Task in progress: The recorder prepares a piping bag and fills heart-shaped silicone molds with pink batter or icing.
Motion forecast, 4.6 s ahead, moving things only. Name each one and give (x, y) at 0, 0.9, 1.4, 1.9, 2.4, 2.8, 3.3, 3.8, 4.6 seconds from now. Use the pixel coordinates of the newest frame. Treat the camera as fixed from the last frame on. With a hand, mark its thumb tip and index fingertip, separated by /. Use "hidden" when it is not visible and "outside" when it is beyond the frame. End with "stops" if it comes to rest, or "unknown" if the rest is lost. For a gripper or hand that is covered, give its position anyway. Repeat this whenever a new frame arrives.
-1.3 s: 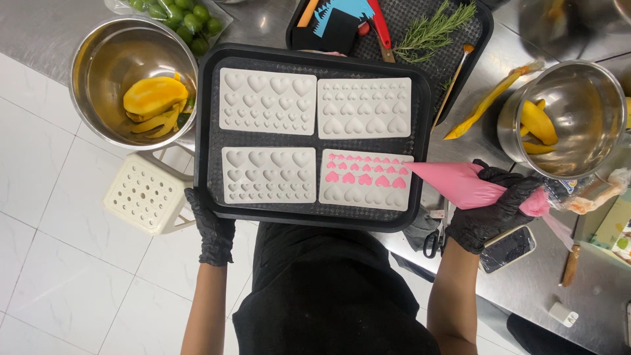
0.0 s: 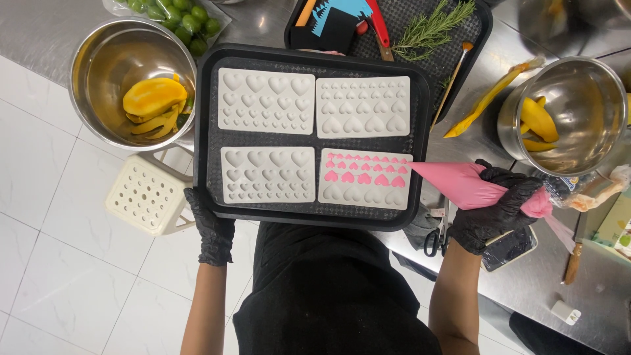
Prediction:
pink piping bag: (476, 187) (475, 204) (460, 219) (455, 221) (450, 221) (452, 217) (447, 220) (449, 219) (453, 215)
right hand: (525, 184)/(526, 172) (539, 201)/(519, 203) (511, 209)/(508, 217) (496, 215)/(485, 216) (491, 214)/(483, 213) (493, 211)/(474, 210) (486, 215)/(469, 211) (485, 214)/(470, 213) (489, 212)/(476, 210)

